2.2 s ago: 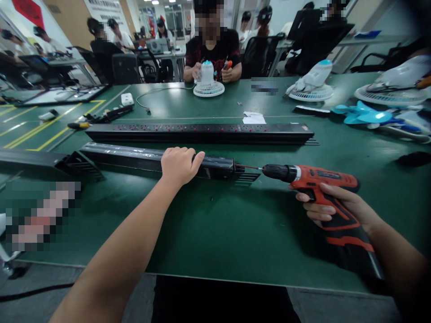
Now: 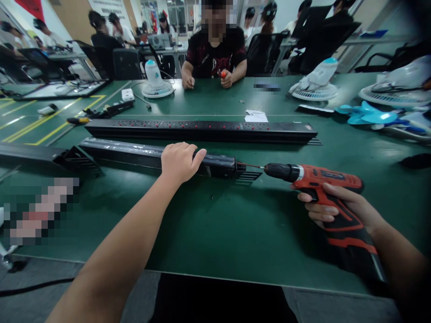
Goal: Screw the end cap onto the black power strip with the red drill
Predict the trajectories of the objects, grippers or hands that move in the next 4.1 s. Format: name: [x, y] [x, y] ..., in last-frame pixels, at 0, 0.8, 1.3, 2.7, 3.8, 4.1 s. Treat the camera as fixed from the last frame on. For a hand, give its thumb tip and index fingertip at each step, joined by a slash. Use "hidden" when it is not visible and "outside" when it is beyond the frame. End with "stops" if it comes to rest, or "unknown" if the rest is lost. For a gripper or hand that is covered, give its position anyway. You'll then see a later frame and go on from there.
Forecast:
left hand: [203, 148]/[197, 155] [203, 148]/[194, 161] stops

